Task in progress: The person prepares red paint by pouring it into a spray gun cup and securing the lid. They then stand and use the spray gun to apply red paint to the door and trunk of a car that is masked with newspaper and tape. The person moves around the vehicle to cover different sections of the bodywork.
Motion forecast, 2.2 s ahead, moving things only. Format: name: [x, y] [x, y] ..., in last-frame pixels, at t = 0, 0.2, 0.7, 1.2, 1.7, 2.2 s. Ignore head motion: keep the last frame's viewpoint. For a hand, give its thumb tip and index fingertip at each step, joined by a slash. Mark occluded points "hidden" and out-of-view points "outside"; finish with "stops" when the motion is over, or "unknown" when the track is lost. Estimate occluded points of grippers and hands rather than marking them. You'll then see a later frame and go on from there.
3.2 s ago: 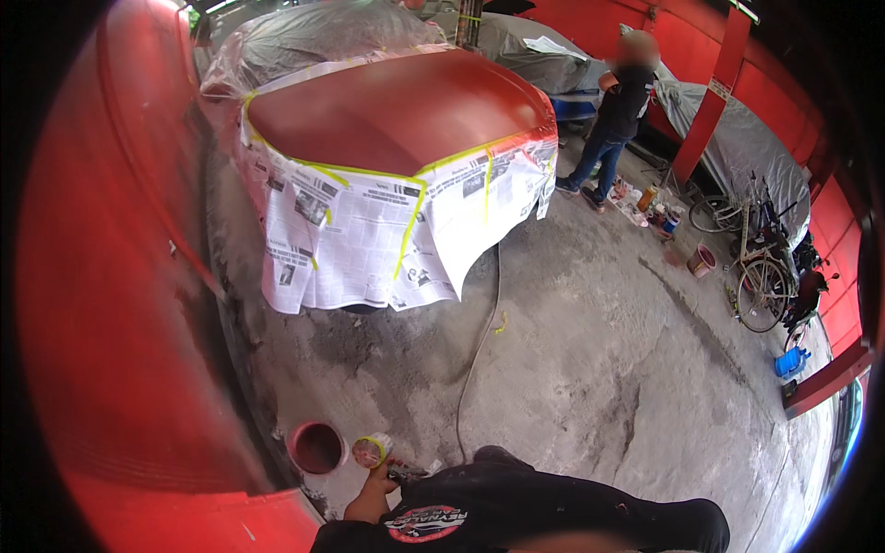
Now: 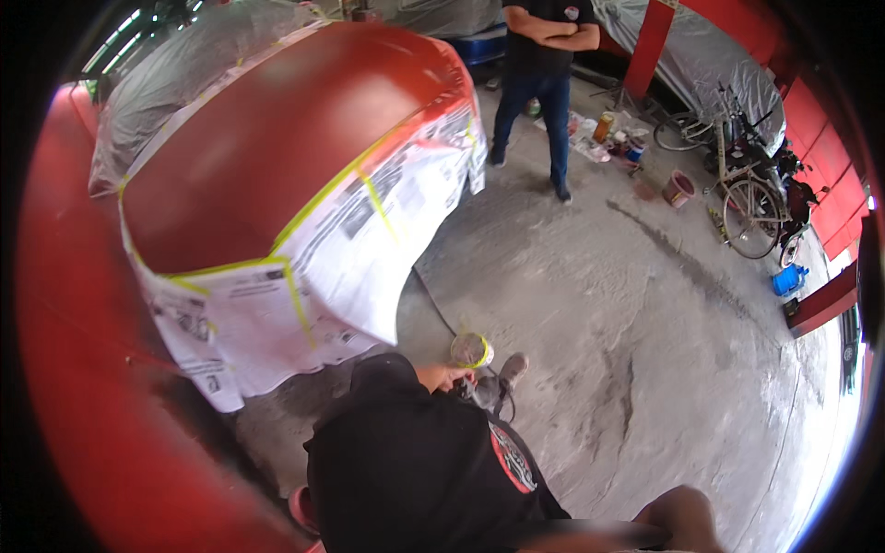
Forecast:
spray gun with yellow-rimmed paint cup: [469, 361] [520, 336] [555, 274] [608, 287] [627, 315] [629, 311]
left hand: [473, 381]/[474, 380] [520, 353]/[521, 354] [557, 292]/[556, 294] [611, 291]/[613, 294] [632, 316]/[629, 320] [635, 317]/[637, 319]

